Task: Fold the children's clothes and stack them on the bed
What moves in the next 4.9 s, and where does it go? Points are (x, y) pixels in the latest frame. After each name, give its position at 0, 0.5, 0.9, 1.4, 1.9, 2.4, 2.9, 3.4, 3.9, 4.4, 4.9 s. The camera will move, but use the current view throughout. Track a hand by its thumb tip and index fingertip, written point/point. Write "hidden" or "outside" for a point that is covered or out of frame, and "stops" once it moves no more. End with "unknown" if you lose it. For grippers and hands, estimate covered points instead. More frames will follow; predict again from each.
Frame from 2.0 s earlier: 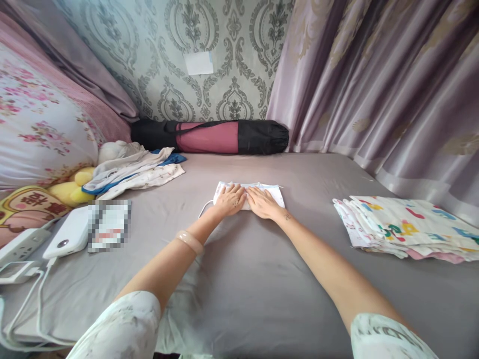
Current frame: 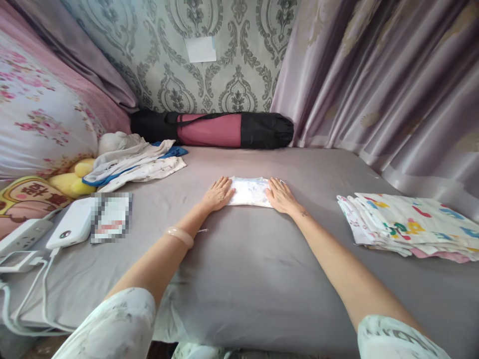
right hand: (267, 190)/(269, 181) (261, 190)/(261, 180) (260, 192)/(260, 182) (241, 191)/(240, 182) (237, 190)/(237, 181) (230, 192)/(232, 182) (220, 189)/(223, 179) (217, 191)/(221, 180) (218, 190)/(219, 179) (248, 191)/(247, 183) (258, 186)/(258, 179)

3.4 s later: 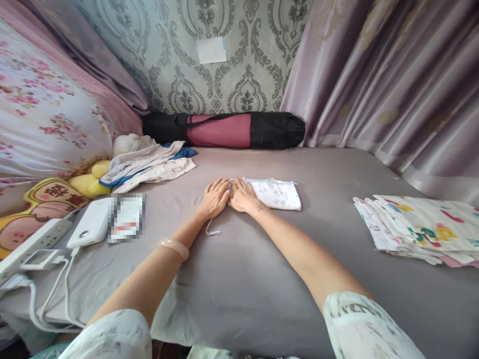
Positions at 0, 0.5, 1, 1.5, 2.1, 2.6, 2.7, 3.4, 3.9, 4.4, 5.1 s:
left hand: (228, 191)/(231, 183) (228, 191)/(231, 182) (237, 202)/(241, 191) (243, 188)/(245, 183) (241, 184)/(240, 181) (240, 180)/(238, 180) (239, 178)/(238, 178) (227, 184)/(235, 183) (224, 203)/(236, 203) (248, 192)/(251, 182) (255, 192)/(256, 183)
right hand: (229, 192)/(231, 181) (229, 191)/(230, 180) (260, 193)/(259, 185) (270, 188)/(269, 181) (283, 186)/(282, 183) (290, 183)/(287, 179) (293, 182)/(291, 179) (296, 187)/(287, 186) (299, 204)/(286, 204) (272, 187)/(265, 178) (258, 193)/(255, 184)

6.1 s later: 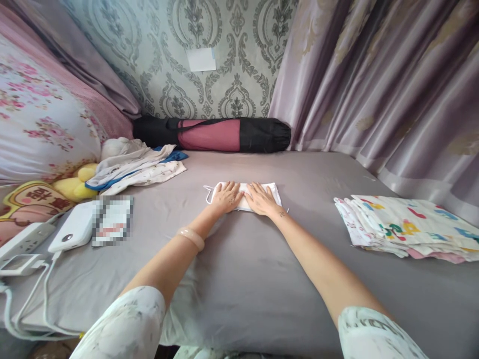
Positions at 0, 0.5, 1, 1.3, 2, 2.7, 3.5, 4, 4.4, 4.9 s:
left hand: (242, 193)/(239, 184) (236, 193)/(231, 185) (227, 195)/(225, 186) (226, 195)/(226, 186) (224, 195)/(226, 187) (221, 193)/(222, 185) (211, 190)/(214, 182) (209, 186)/(213, 182) (208, 184)/(214, 184) (205, 182)/(211, 181)

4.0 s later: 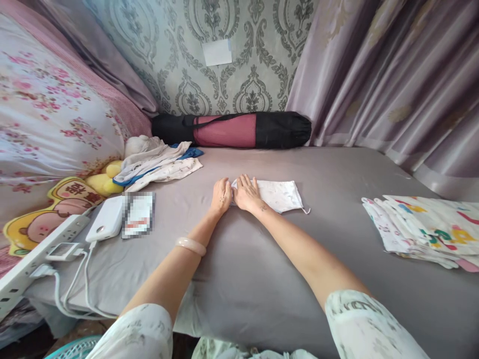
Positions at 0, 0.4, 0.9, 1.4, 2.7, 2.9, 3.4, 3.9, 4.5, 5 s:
left hand: (227, 184)/(230, 180) (226, 181)/(231, 181) (223, 180)/(228, 179) (242, 191)/(243, 182) (245, 195)/(247, 187) (244, 193)/(245, 184) (246, 196)/(245, 186) (253, 204)/(244, 186) (226, 188)/(223, 190) (228, 190)/(226, 191)
right hand: (234, 187)/(239, 179) (232, 188)/(237, 179) (228, 192)/(231, 182) (256, 190)/(256, 180) (274, 191)/(277, 183) (281, 190)/(285, 181) (278, 192)/(283, 184) (269, 208)/(281, 183) (300, 192)/(304, 201) (290, 192)/(295, 201)

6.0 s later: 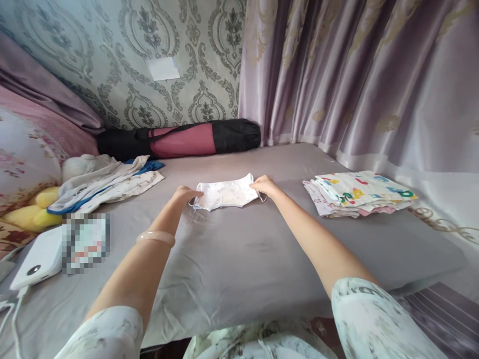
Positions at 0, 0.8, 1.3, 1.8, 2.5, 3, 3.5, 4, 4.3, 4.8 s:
white printed baby garment with ties: (226, 193) (250, 193) (322, 183) (378, 180) (372, 183) (380, 184) stops
left hand: (203, 195)/(195, 195) (222, 188)/(213, 188) (283, 176)/(277, 176) (335, 175)/(326, 176) (334, 185)/(327, 189) (332, 184)/(324, 180) (349, 199)/(344, 188) (347, 202)/(343, 190) (326, 202)/(322, 189) (259, 196)/(255, 187)
right hand: (251, 187)/(253, 190) (272, 183)/(278, 186) (341, 171)/(355, 171) (402, 171)/(408, 171) (402, 173)/(402, 171) unknown

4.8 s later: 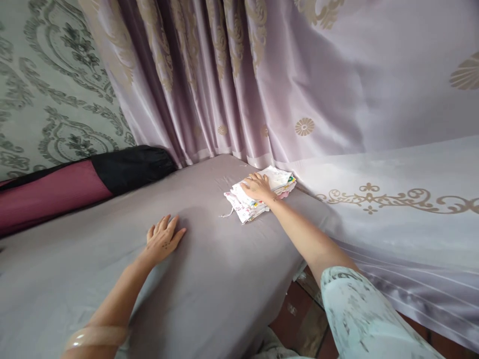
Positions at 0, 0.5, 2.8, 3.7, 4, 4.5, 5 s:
left hand: (181, 229)/(177, 219) (143, 245)/(141, 238) outside outside outside/(4, 245) (112, 214)/(107, 208) (111, 219)/(117, 201)
right hand: (242, 184)/(244, 183) (229, 184)/(226, 183) (149, 237)/(154, 239) (149, 237)/(153, 239) (149, 237)/(153, 240) (127, 256)/(130, 255) (131, 254)/(122, 249)

